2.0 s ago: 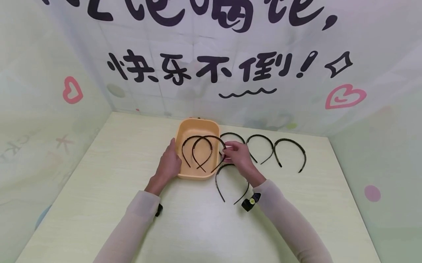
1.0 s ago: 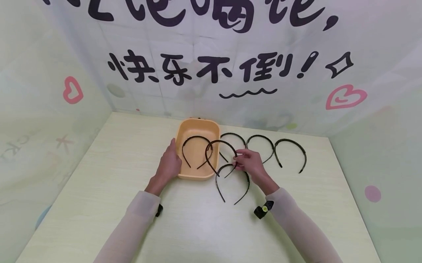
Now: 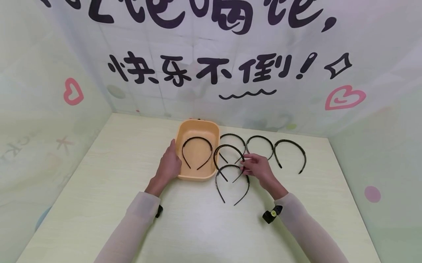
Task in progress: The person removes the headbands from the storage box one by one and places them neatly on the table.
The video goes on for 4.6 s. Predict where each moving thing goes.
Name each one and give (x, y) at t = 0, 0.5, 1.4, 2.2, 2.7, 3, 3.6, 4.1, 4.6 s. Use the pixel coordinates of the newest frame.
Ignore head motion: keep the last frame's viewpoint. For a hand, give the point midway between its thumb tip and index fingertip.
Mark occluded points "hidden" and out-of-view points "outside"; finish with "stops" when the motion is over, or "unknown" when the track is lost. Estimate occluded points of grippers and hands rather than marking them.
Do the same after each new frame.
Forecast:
black toothed headband: (229, 162) (235, 165) (249, 169) (258, 176) (263, 179) (266, 181) (265, 184) stops
right hand: (237, 159) (243, 162) (256, 166) (265, 173) (271, 177) (274, 179) (274, 181) stops

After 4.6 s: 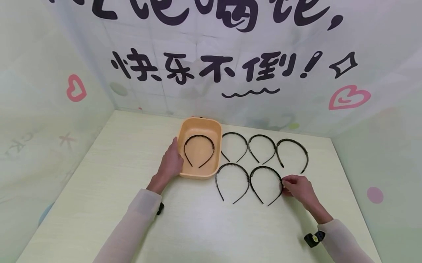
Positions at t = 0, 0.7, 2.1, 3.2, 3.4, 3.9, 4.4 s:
black toothed headband: (199, 150) (199, 150) (199, 150) (199, 150) (199, 150) (198, 150) (197, 141)
right hand: (276, 182) (278, 180) (253, 159) (201, 147) (199, 147) stops

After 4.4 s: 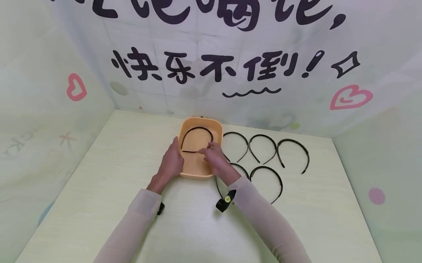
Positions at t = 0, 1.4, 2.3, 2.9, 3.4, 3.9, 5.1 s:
black toothed headband: (197, 140) (199, 141) (203, 151) (201, 148) (207, 148) (216, 149) (233, 159)
right hand: (198, 146) (209, 138) (207, 143) (210, 144) (214, 145) (222, 146) (239, 156)

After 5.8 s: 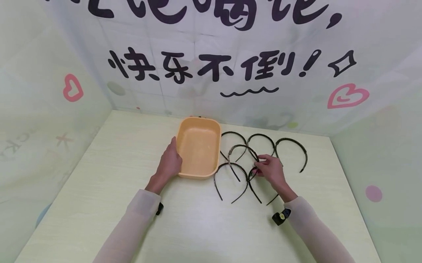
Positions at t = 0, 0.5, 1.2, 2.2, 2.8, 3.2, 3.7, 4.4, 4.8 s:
black toothed headband: (243, 162) (256, 165) (273, 169) (289, 174) (298, 179) (302, 185) (300, 188) stops
right hand: (250, 160) (263, 162) (280, 168) (295, 173) (305, 178) (309, 182) (308, 183) (307, 186) (307, 187)

